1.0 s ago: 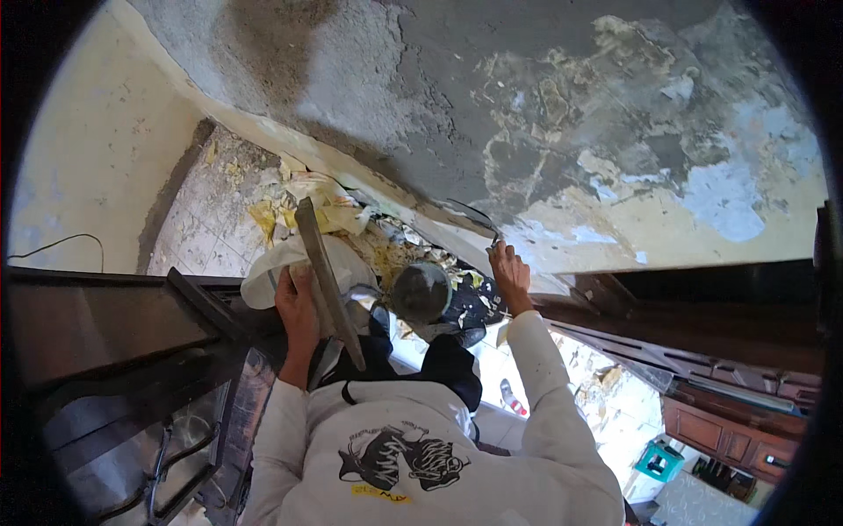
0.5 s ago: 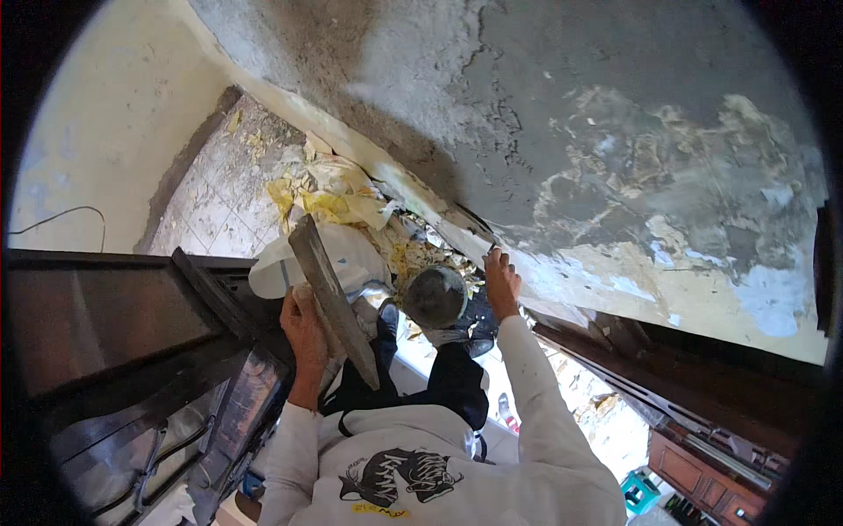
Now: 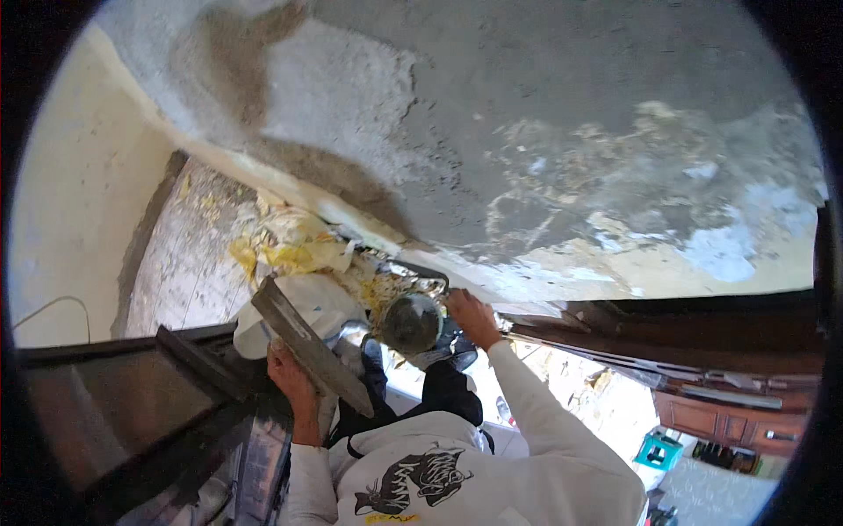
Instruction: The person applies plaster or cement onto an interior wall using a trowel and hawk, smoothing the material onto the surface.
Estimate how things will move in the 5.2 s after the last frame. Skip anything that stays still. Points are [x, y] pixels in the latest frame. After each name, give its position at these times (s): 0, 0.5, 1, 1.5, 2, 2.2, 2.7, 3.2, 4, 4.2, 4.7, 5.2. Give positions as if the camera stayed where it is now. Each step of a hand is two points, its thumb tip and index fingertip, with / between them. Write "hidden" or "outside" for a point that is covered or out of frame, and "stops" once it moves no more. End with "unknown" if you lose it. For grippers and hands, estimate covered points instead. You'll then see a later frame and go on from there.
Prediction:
pointed metal trowel: [424, 272] [649, 251] [793, 180] [637, 160] [571, 166] [536, 184] [603, 136] [687, 145] [744, 134] [650, 158] hidden hidden
long rectangular plastering float: [311, 346] [324, 297] [332, 287] [335, 293] [329, 296] [333, 294] [327, 292] [343, 283] [355, 277] stops
left hand: [276, 344]/[292, 346] [285, 285]/[304, 283] [287, 268]/[312, 263] [289, 278]/[315, 268] [285, 282]/[305, 269] [289, 277]/[312, 271] [281, 271]/[308, 260] [301, 256]/[323, 264] [315, 246]/[336, 255] [307, 250]/[335, 252] [317, 247]/[335, 263] [315, 248]/[333, 264]
right hand: [450, 307]/[455, 298] [616, 299]/[622, 288] [758, 245]/[747, 244] [627, 231]/[635, 242] [568, 241]/[583, 243] [551, 245]/[571, 246] [593, 240]/[606, 231] [649, 238]/[654, 240] [703, 226]/[706, 235] [637, 242]/[649, 246] unknown

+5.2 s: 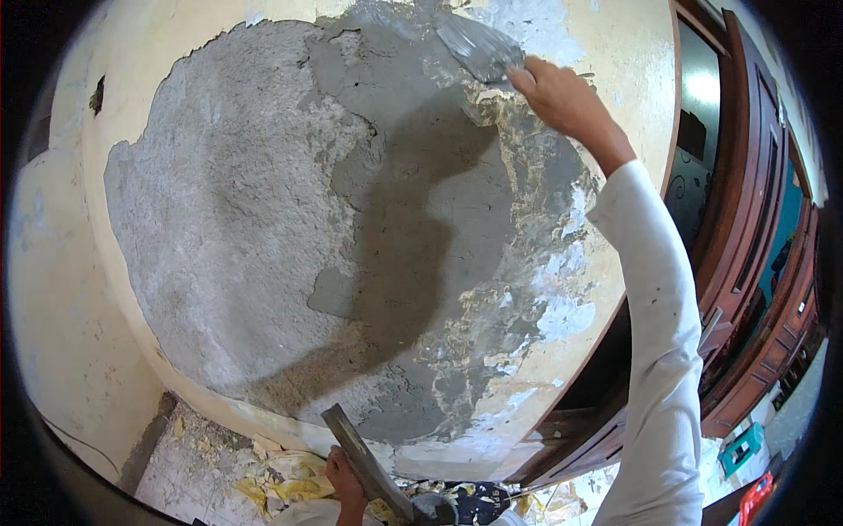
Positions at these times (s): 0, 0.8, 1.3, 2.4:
pointed metal trowel: [481, 51] [480, 22] [445, 424] [519, 494]
long rectangular plastering float: [367, 464] [351, 459] [353, 483] outside
left hand: [333, 449]/[348, 459] [311, 452]/[333, 440] [319, 474]/[342, 462] outside
right hand: [519, 72]/[529, 77] [522, 47]/[526, 50] [472, 453]/[483, 456] [537, 496]/[539, 490]

